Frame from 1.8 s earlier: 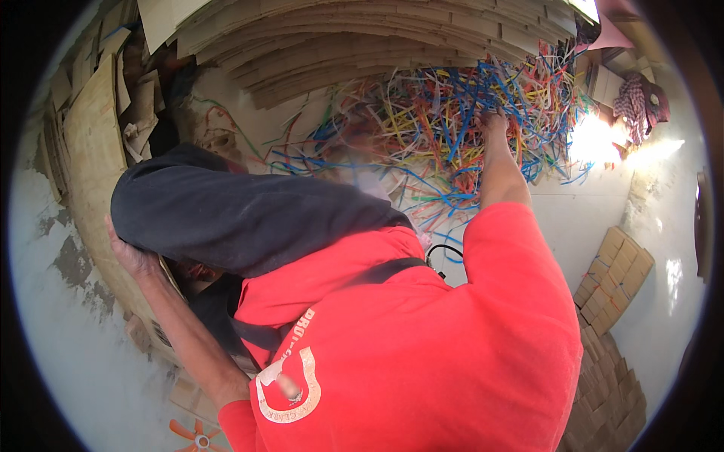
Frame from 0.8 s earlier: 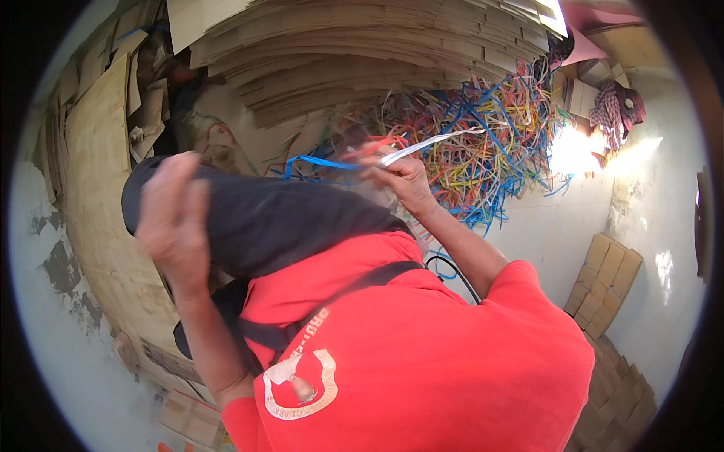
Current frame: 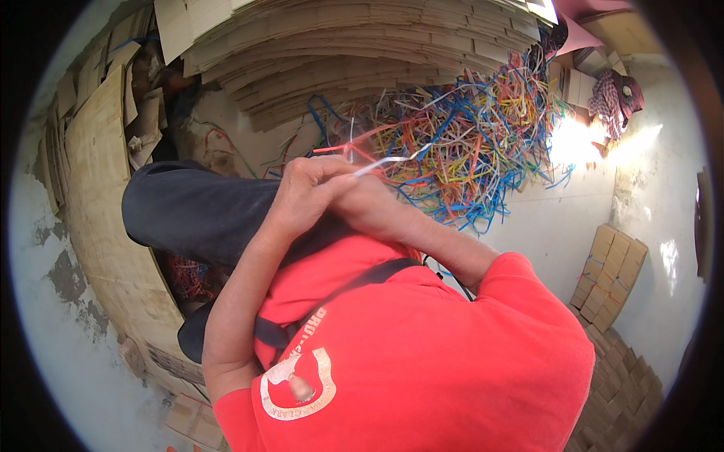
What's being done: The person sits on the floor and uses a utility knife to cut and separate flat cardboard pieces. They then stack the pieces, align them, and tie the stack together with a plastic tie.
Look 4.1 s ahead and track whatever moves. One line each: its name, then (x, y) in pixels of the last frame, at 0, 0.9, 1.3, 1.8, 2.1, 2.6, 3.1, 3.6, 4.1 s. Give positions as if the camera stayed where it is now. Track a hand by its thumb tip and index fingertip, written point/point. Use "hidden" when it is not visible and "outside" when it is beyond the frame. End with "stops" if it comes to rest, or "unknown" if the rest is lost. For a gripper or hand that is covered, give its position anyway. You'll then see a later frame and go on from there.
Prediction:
white plastic strap: (373, 166) (298, 100) (255, 186) (127, 206) (178, 203) (218, 226) (157, 271) (138, 311) (141, 283)
white plastic strap: hidden hidden (449, 94) (442, 90) (399, 106) (260, 203) (146, 314) (144, 355) (138, 307)
left hand: (354, 184)/(355, 172) (238, 140)/(255, 139) (61, 255)/(72, 243) (61, 307)/(67, 291) (145, 217)/(128, 176) (171, 257)/(194, 243) (119, 320)/(117, 291) (155, 379)/(155, 367) (175, 362)/(175, 355)
right hand: (333, 205)/(329, 202) (355, 201)/(353, 198) (428, 138)/(427, 132) (406, 117)/(402, 108) (253, 169)/(233, 156) (138, 354)/(116, 342) (182, 252)/(186, 253) (113, 211)/(114, 200) (101, 159)/(102, 153)

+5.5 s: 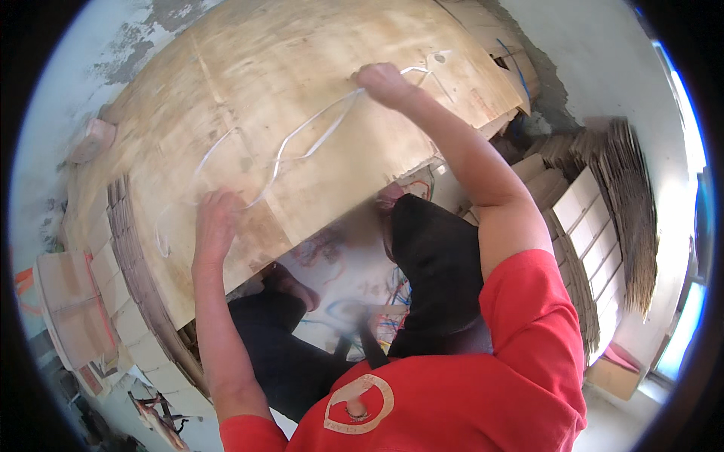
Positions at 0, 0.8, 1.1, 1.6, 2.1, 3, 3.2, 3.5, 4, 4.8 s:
white plastic strap: (283, 145) (243, 122) (244, 116) (283, 116) stops
white plastic strap: (317, 142) (323, 169) stops
stack of flat slotted cardboard dividers: (583, 260) (583, 260) (583, 260) (583, 260) (583, 260) (583, 260) (583, 260) (583, 260) (584, 293) (581, 288)
left hand: (231, 207)/(237, 196) (199, 213)/(200, 209) (189, 196)/(186, 193) (226, 236)/(226, 224) (288, 224)/(291, 197) (487, 263)/(526, 239) (560, 281)/(599, 272) (573, 278)/(608, 278) (580, 260)/(602, 266) (581, 253)/(597, 261)
right hand: (364, 81)/(360, 82) (353, 68)/(344, 64) (350, 65)/(347, 60) (473, 189)/(467, 189) (511, 303)/(492, 292) (554, 294)/(545, 286) (559, 291)/(553, 283) (545, 300)/(548, 292) (534, 278)/(535, 273) (540, 277)/(537, 273)

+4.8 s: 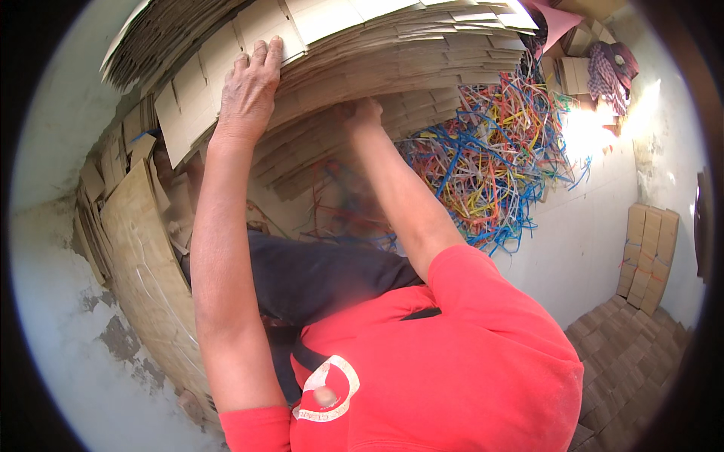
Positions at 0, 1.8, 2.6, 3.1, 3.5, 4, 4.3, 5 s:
stack of flat slotted cardboard dividers: (339, 51) (327, 52) (345, 78) (369, 54) (387, 95) (398, 136) (434, 164) (443, 174)
left hand: (257, 79)/(275, 38) (260, 73)/(295, 26) (395, 157)/(407, 135) (435, 188)/(474, 178) (435, 225)/(477, 222) (437, 255)/(460, 255) (430, 274)/(450, 273) unknown
right hand: (355, 87)/(358, 84) (366, 71)/(350, 64) (372, 87)/(357, 88) (365, 94)/(352, 94) (360, 121)/(351, 119) (385, 165)/(380, 157) (394, 153)/(393, 137) (391, 113)/(392, 82)

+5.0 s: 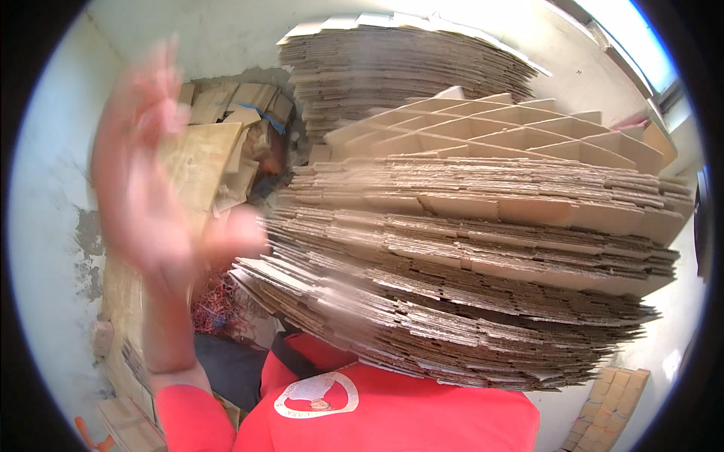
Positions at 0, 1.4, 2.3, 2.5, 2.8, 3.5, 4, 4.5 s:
stack of flat slotted cardboard dividers: (452, 260) (462, 262) (185, 315) (137, 225) (125, 193) (129, 286) (132, 316) (132, 311)
left hand: (273, 223)/(168, 80) (402, 378)/(442, 324) (264, 369)/(261, 366) (195, 299)/(161, 273) (145, 246)/(122, 225) (113, 332)/(119, 337) (126, 335)/(127, 355) (131, 334)/(133, 354)
right hand: (441, 198)/(447, 181) (263, 159)/(262, 115) (84, 249)/(72, 224) (111, 201)/(106, 182) (127, 190)/(129, 177) (128, 237)/(136, 227) (131, 288)/(133, 263) (133, 285)/(138, 267)

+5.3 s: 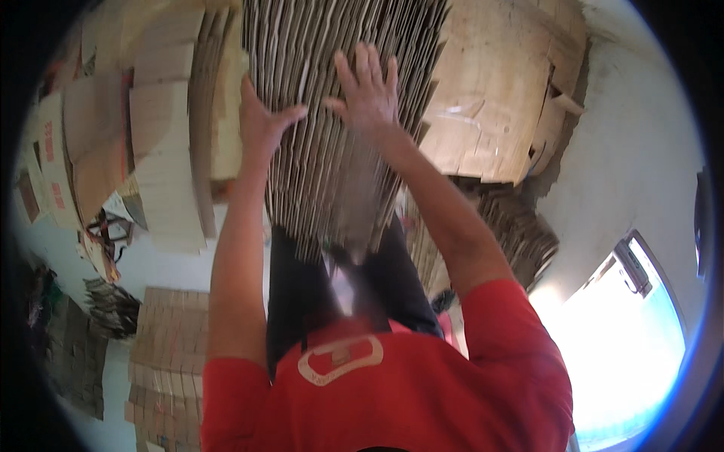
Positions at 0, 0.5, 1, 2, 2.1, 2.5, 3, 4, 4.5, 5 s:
stack of flat slotted cardboard dividers: (337, 113) (334, 77) (350, 78) (361, 91) (366, 91) (361, 95) (349, 94) (371, 103) (369, 103) (379, 102)
left hand: (304, 111)/(251, 75) (307, 115)/(245, 81) (318, 108)/(256, 57) (304, 148)/(280, 116) (306, 149)/(282, 110) (355, 137)/(286, 77) (324, 105)/(248, 70) (354, 124)/(304, 60) (355, 124)/(305, 63) unknown
right hand: (324, 104)/(339, 57) (326, 108)/(330, 64) (359, 116)/(362, 78) (336, 128)/(359, 96) (352, 127)/(378, 93) (397, 139)/(435, 120) (386, 121)/(407, 102) (373, 141)/(396, 108) (389, 159)/(418, 126) (395, 147)/(433, 102)

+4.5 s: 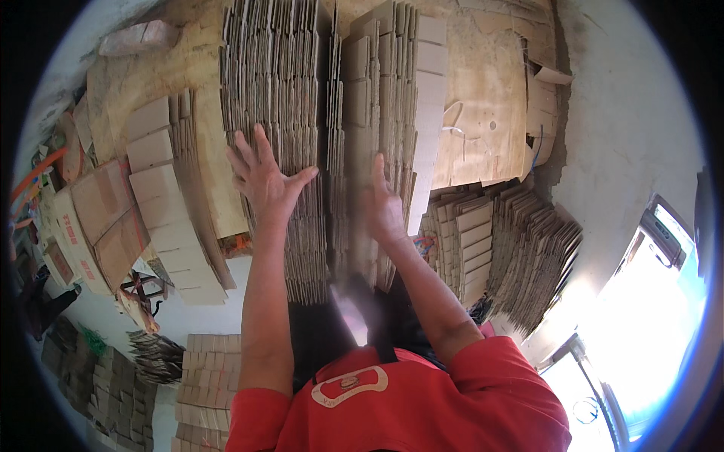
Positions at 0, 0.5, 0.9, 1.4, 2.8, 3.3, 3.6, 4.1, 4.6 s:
stack of flat slotted cardboard dividers: (328, 147) (328, 147) (333, 143) (328, 144) (309, 136) (286, 97) outside outside outside
right hand: (365, 195)/(385, 156) (358, 186)/(381, 132) (435, 147)/(458, 146) (420, 155)/(423, 157) (352, 144)/(361, 125) (354, 134)/(387, 85) unknown

